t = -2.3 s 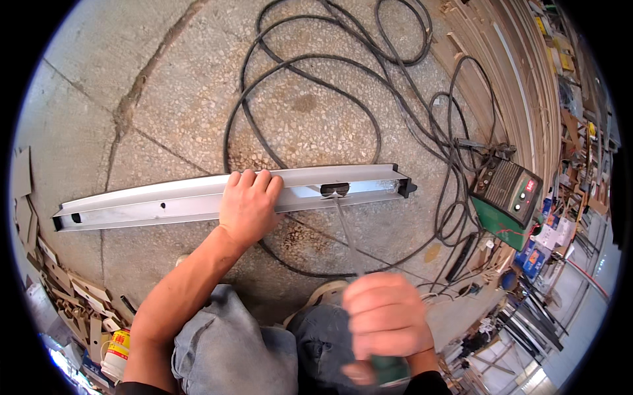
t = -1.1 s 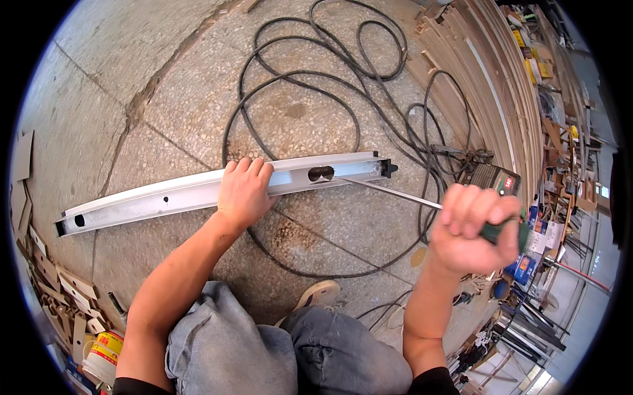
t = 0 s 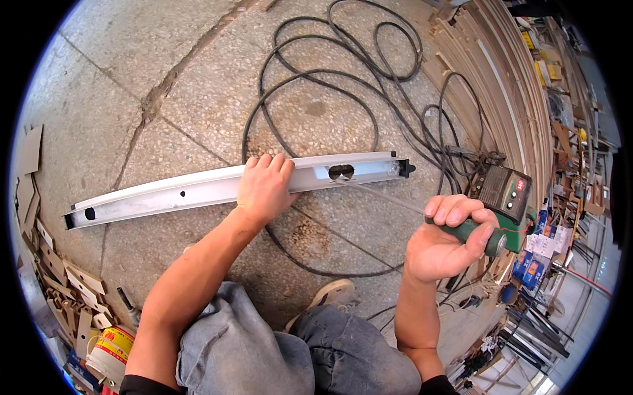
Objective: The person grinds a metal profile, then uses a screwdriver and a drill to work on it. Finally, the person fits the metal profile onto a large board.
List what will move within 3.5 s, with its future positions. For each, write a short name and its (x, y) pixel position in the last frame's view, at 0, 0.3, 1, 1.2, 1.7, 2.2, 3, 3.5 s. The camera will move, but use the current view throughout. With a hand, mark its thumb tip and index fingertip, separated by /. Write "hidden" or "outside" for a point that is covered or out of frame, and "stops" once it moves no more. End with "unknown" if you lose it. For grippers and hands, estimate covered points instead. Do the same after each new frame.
long silver metal profile: (237, 185) (236, 186) (239, 179) (229, 175) (229, 175) (229, 175) (229, 175) (220, 179)
long green-handled screwdriver: (430, 215) (427, 213) (447, 226) (441, 225) (426, 219) (402, 198) (402, 241) (463, 208)
left hand: (294, 192)/(288, 170) (294, 192)/(287, 172) (319, 205)/(322, 165) (359, 236)/(375, 194) (440, 237)/(451, 204) (407, 204)/(413, 190) (440, 257)/(443, 245) (260, 204)/(261, 195)
right hand: (492, 231)/(480, 212) (486, 230)/(476, 209) (479, 233)/(476, 227) (473, 234)/(470, 227) (448, 228)/(459, 221) (426, 250)/(474, 194) (434, 284)/(477, 248) (528, 277)/(526, 264)

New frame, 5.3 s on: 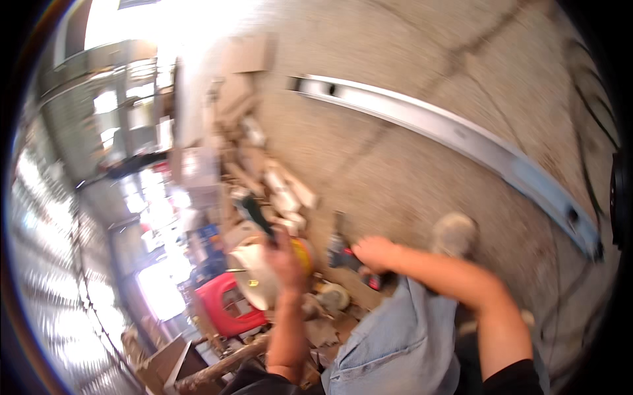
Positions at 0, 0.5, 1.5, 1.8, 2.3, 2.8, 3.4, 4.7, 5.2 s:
long green-handled screwdriver: (257, 217) (269, 260) (576, 325) (591, 300) (590, 293) (591, 292) (591, 293) (589, 298) (588, 283)
cordless drill with red and black battery: (351, 259) (350, 262) (529, 373) (548, 360) (554, 355) (555, 363) (557, 366) hidden hidden
left hand: (288, 234)/(283, 230) (278, 266)/(281, 257) unknown
right hand: (364, 276)/(363, 258) (361, 287)/(356, 263) (550, 348)/(564, 346) (545, 350)/(551, 352) (553, 343)/(568, 339) (548, 358)/(562, 347) (548, 362)/(568, 347) unknown

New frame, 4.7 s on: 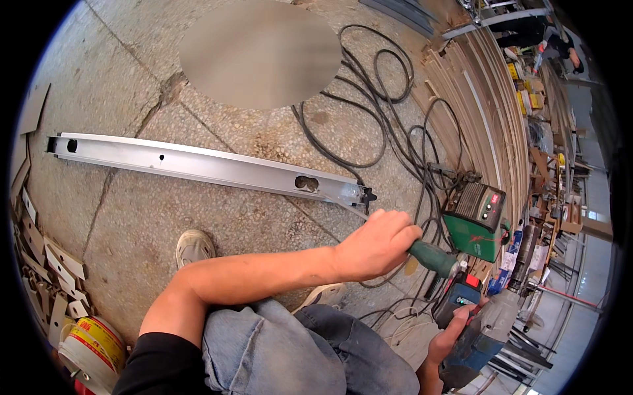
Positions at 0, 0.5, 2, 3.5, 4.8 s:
long silver metal profile: (211, 166) (211, 166) (211, 166) (211, 166) (221, 174)
long green-handled screwdriver: (391, 235) (375, 225) (365, 233) (328, 297) (384, 217)
cordless drill with red and black battery: (475, 324) (518, 337) (537, 318) (412, 283) (361, 272)
left hand: (400, 253)/(417, 236) (390, 246)/(404, 227) (382, 247)/(385, 236) (346, 315)/(354, 299) (234, 193)/(243, 164)
right hand: (467, 314)/(474, 301) (510, 323)/(520, 307) (534, 304)/(545, 288) (396, 293)/(431, 275) (400, 224)/(404, 221)

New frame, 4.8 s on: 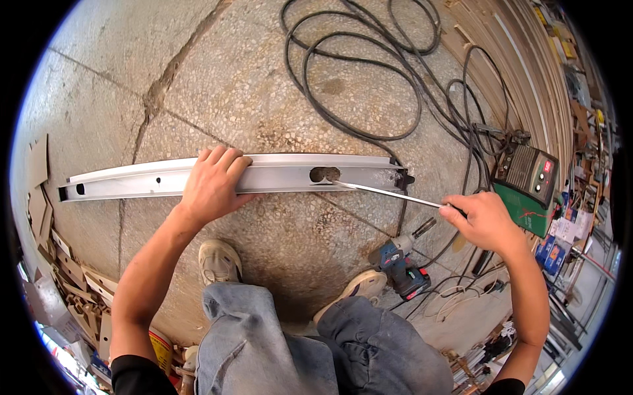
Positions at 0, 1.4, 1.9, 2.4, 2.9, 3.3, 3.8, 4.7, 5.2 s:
long silver metal profile: (229, 174) (229, 176) (232, 171) (236, 172) (235, 169) (242, 180) stops
long green-handled screwdriver: (425, 202) (395, 233) (383, 253) (370, 258) (350, 244) (356, 255) stops
left hand: (246, 194)/(248, 161) (256, 197)/(247, 161) (251, 192)/(242, 161) (278, 206)/(302, 179) (245, 194)/(241, 162) (279, 202)/(274, 172) (281, 203)/(278, 174) (280, 203)/(275, 173) (276, 203)/(274, 171)
right hand: (444, 212)/(449, 205) (409, 254)/(429, 263) (384, 273)/(404, 282) (378, 286)/(387, 289) (355, 250)/(364, 236) (365, 201)/(370, 194) (347, 212)/(349, 202) (380, 192)/(384, 189) (305, 232)/(307, 224)

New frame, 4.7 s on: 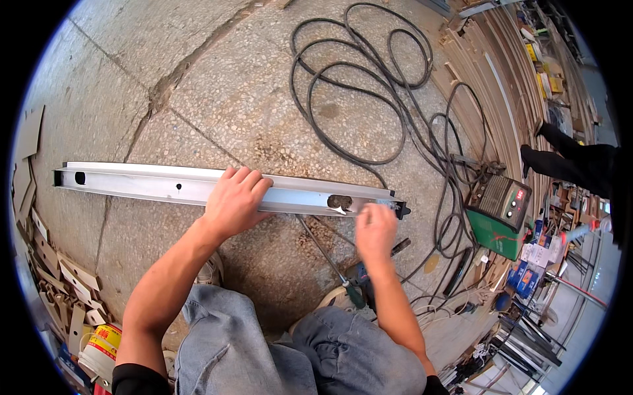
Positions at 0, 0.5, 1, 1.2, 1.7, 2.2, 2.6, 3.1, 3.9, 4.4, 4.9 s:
long silver metal profile: (231, 190) (233, 190) (233, 190) (234, 188) (231, 182) (228, 183) (220, 198) (225, 205) (223, 195) (256, 177) (253, 186)
long green-handled screwdriver: (334, 269) (334, 269) (334, 269) (332, 262) (394, 250) (411, 178) (395, 169) (404, 184) (405, 245) (369, 272) (283, 207)
left hand: (267, 214)/(267, 185) (264, 213)/(266, 183) (264, 212)/(266, 184) (263, 211)/(263, 182) (140, 268)/(137, 261) (247, 212)/(248, 176) (235, 219)/(237, 189) (224, 218)/(233, 186) (230, 216)/(236, 188) (251, 192)/(255, 164) (170, 214)/(166, 181)
right hand: (360, 211)/(364, 208) (292, 241)/(294, 234) (363, 257)/(368, 253) (341, 278)/(347, 268) (410, 269)/(409, 256) (398, 191)/(416, 182) (382, 186)/(404, 171) (394, 194)/(418, 184) (413, 254)/(422, 254) (365, 274)/(361, 254) (292, 195)/(283, 200)

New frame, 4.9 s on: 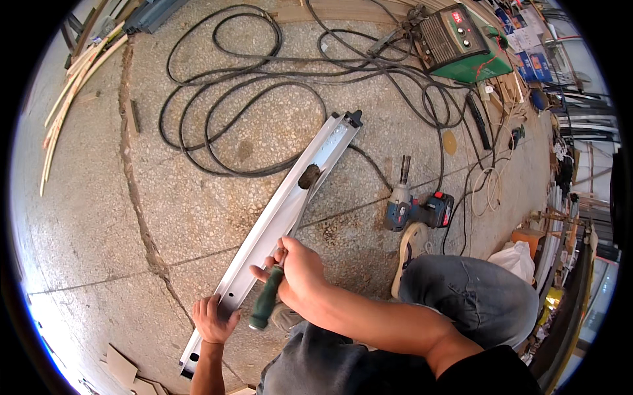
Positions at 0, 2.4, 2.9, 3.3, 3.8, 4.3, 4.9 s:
long green-handled screwdriver: (282, 255) hidden hidden hidden (336, 283) stops
yellow-handled pliers: hidden (96, 48) (104, 52) (82, 111) (289, 243) (322, 240) (340, 238)
left hand: (239, 312)/(216, 298) (116, 177)/(105, 189) (129, 175)/(114, 184) (122, 174)/(110, 184) (191, 236)/(180, 226) (256, 267)/(239, 250) (257, 273)/(245, 252)
right hand: (281, 236)/(279, 247) (143, 73)/(148, 64) (117, 59)/(123, 48) (115, 111)/(129, 103) (280, 246)/(273, 244) (304, 210)/(295, 209) (320, 223)/(300, 218)

